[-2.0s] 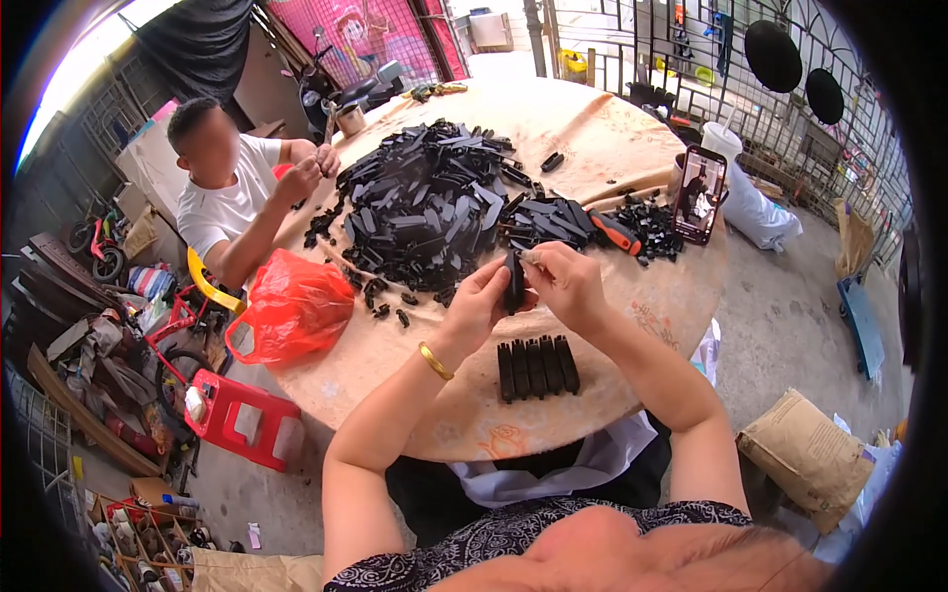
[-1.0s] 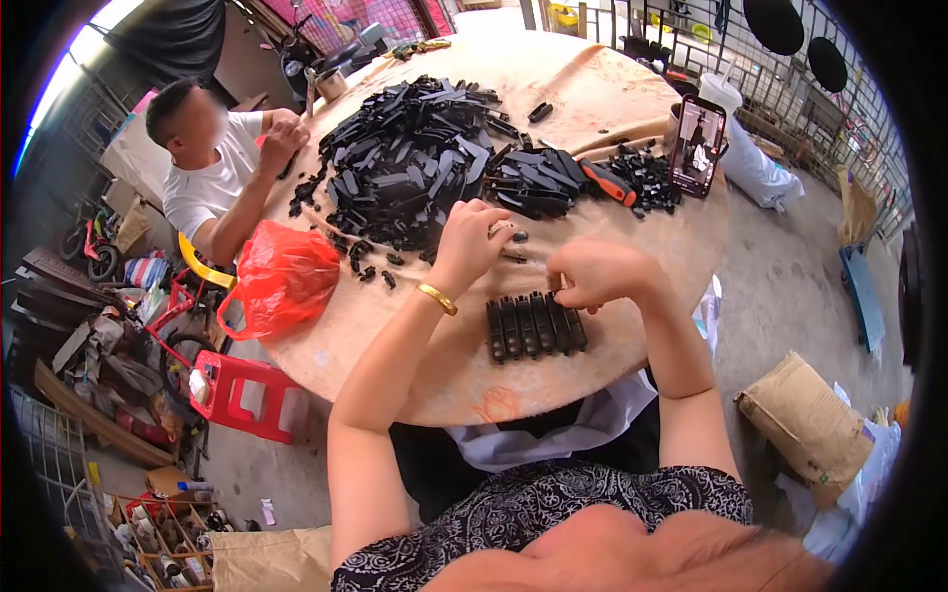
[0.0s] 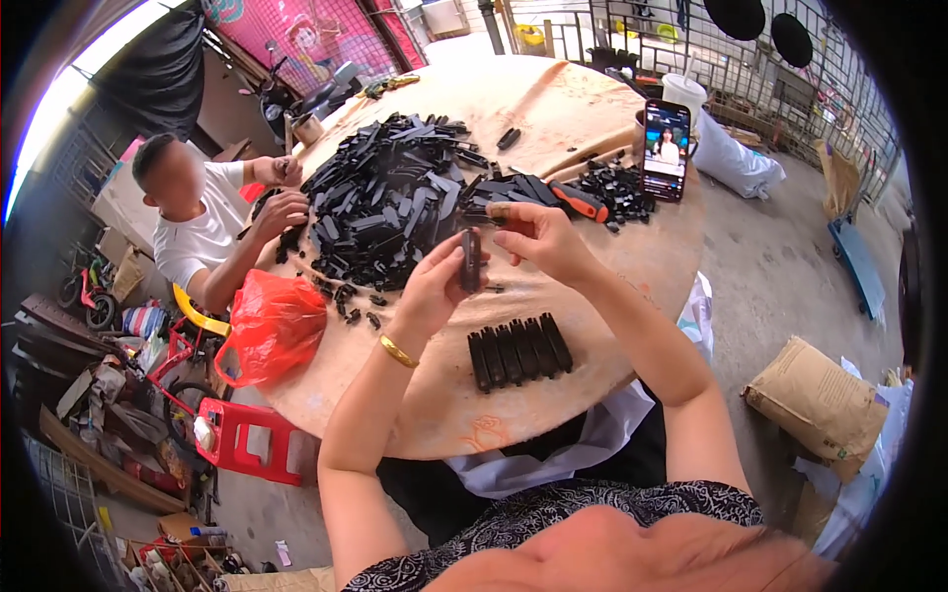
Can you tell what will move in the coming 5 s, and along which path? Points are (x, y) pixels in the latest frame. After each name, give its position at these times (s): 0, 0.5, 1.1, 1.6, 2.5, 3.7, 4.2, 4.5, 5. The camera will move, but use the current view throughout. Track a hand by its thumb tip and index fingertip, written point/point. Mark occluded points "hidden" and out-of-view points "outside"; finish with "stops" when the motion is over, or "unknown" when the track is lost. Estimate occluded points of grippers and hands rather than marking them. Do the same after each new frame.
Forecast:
black plastic shell: (471, 260) (475, 264) (483, 279) (484, 262) (564, 332) stops
black plastic shell: hidden hidden hidden hidden (415, 232) (469, 274) (579, 295) (571, 312) (572, 314)
left hand: (456, 248)/(473, 231) (459, 256)/(475, 244) (475, 268)/(484, 253) (472, 247)/(486, 242) (423, 233)/(408, 216) (465, 259)/(475, 239) (402, 240)/(391, 225) (398, 244)/(392, 231) (402, 229)/(413, 229)
right hand: (496, 233)/(487, 218) (498, 244)/(486, 228) (497, 264)/(492, 253) (492, 269)/(482, 239) (613, 225)/(616, 224) (476, 277)/(472, 250) (588, 302)/(580, 273) (576, 320)/(577, 302) (572, 314)/(576, 299)

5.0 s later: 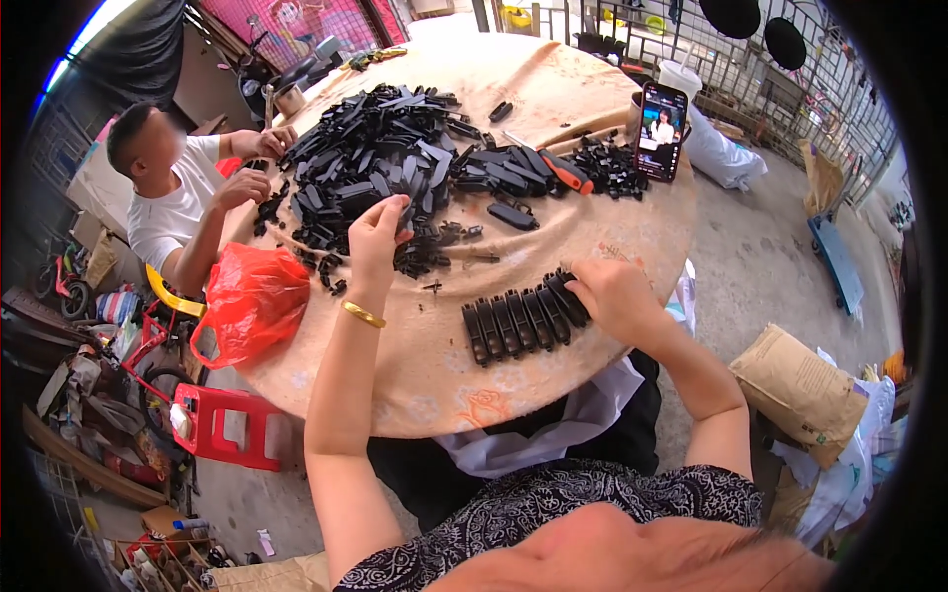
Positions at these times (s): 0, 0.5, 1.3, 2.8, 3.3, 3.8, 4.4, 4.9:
black plastic shell: (572, 286) (573, 301) stops
black plastic shell: (403, 216) (427, 218) (464, 242) (469, 247) (545, 229) (591, 295) stops
left hand: (394, 197)/(404, 197) (427, 213)/(435, 204) (465, 226)/(478, 207) (458, 230)/(470, 210) (455, 220)/(445, 200) (416, 221)/(404, 214) (412, 227)/(404, 206) (394, 195)/(401, 189)
right hand: (569, 286)/(573, 272) (557, 305)/(555, 275) (601, 195)/(595, 189) (483, 233)/(472, 219) (554, 240)/(546, 206) (592, 296)/(593, 278) (608, 199)/(619, 191) (614, 189)/(620, 184)

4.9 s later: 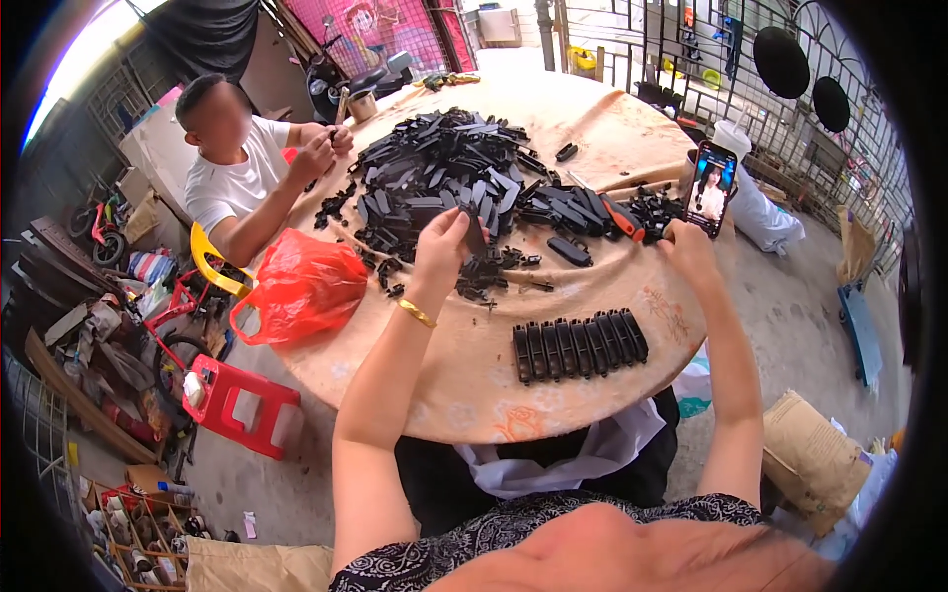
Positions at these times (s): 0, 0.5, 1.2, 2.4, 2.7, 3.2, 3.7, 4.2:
black plastic shell: (472, 232) (517, 271) (540, 271) (651, 311) (651, 327) stops
black plastic shell: hidden hidden hidden hidden (462, 230) (493, 247) (518, 252) (537, 276)
left hand: (465, 213)/(472, 209) (513, 242)/(519, 241) (516, 251)/(533, 245) (476, 244)/(461, 238) (466, 227)/(459, 221) (489, 230)/(501, 222) (520, 252)/(522, 232) (531, 260)/(539, 238)
right hand: (663, 239)/(669, 235) (555, 238)/(547, 230) (548, 262)/(554, 255) (647, 324)/(649, 308) (672, 249)/(674, 246) (630, 227)/(628, 221) (543, 259)/(537, 247) (555, 257)/(554, 243)

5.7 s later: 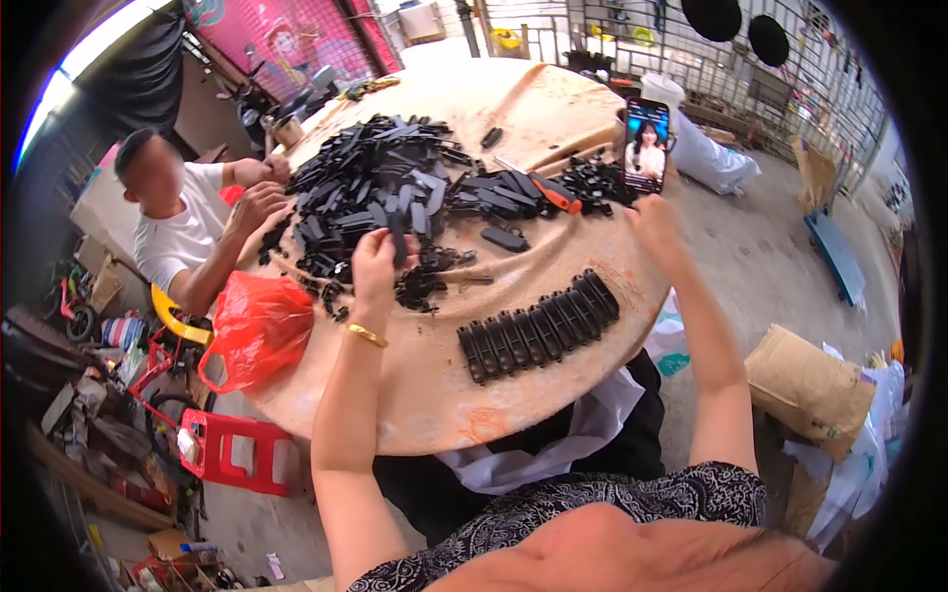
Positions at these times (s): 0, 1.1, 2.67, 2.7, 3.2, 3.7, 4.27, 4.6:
black plastic shell: (398, 241) (472, 270) (612, 287) stops
black plastic shell: hidden hidden (463, 266) (466, 266) (494, 289) (480, 291) (621, 256) (626, 279)
left hand: (384, 232)/(391, 231) (467, 260)/(482, 245) (446, 245)/(466, 239) (449, 245)/(470, 238) (483, 270)/(500, 261) (484, 271)/(497, 254) (374, 227)/(365, 196) (380, 237)/(373, 212)
right hand: (627, 211)/(635, 212) (487, 266)/(484, 251) (609, 207)/(612, 200) (611, 206)/(615, 200) (512, 266)/(506, 257) (504, 292)/(492, 268) (623, 265)/(624, 245) (622, 272)/(621, 266)

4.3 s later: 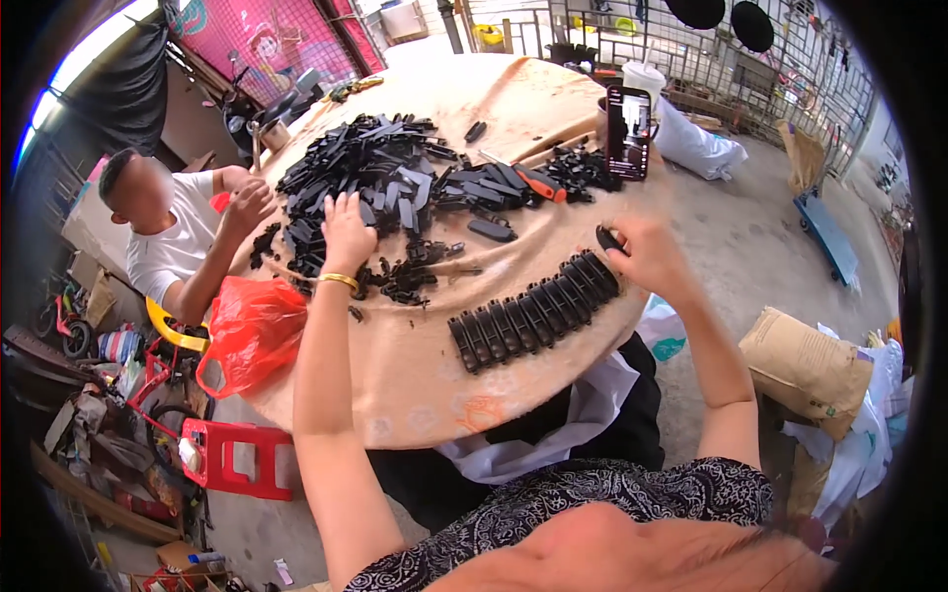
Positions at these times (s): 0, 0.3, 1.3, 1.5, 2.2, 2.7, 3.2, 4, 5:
black plastic shell: (609, 241) (614, 264) stops
black plastic shell: hidden hidden (415, 264) (423, 274) (455, 279) (465, 280) (454, 274) (623, 252) (619, 256)
left hand: (368, 225)/(358, 194) (373, 235)/(365, 211) (403, 234)/(427, 230) (421, 252)/(439, 239) (467, 277)/(483, 265) (467, 269)/(479, 254) (453, 261)/(473, 270) (390, 262)/(379, 251) (408, 241)/(426, 226)
right hand: (615, 251)/(615, 232) (614, 258)/(612, 253) (590, 179)/(590, 171) (516, 233)/(512, 225) (479, 249)/(479, 243) (484, 259)/(485, 249) (468, 289)/(463, 258) (630, 258)/(632, 248) (598, 200)/(600, 195)

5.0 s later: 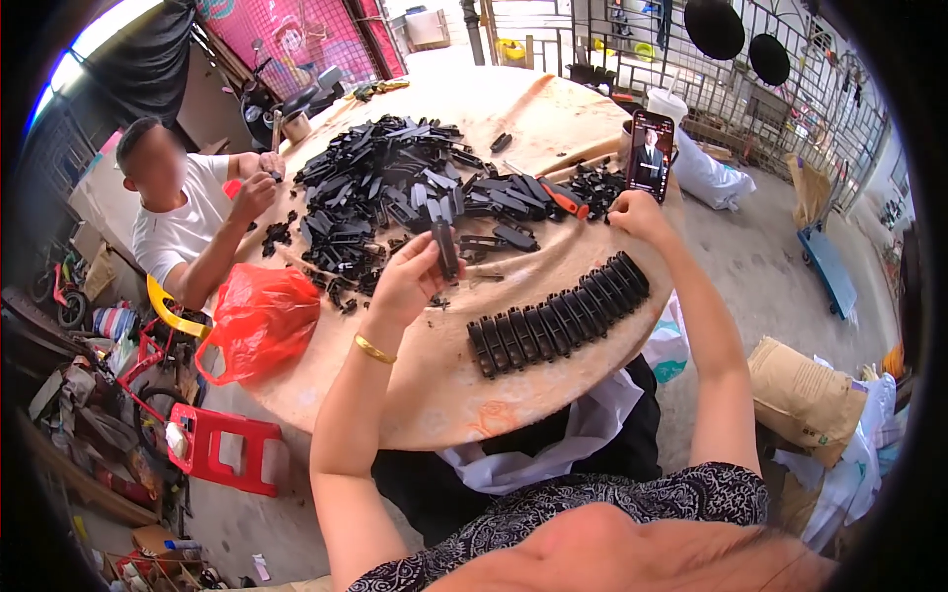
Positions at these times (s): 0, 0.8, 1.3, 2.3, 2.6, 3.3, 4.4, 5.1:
black plastic shell: (446, 249) (473, 268) (490, 279) (489, 272) (607, 226) (643, 264) stops
black plastic shell: hidden hidden hidden hidden hidden (423, 252) (452, 274) (484, 275)
left hand: (430, 241)/(449, 229) (458, 256)/(470, 233) (477, 266)/(485, 244) (479, 267)/(487, 250) (426, 240)/(417, 217) (413, 232)/(420, 231) (452, 251)/(466, 246) (470, 260)/(486, 242)
right hand: (612, 218)/(613, 215) (490, 260)/(489, 250) (498, 264)/(497, 253) (497, 289)/(487, 260) (610, 244)/(607, 214) (635, 205)/(640, 203) (615, 214)/(616, 205) (501, 253)/(505, 244)

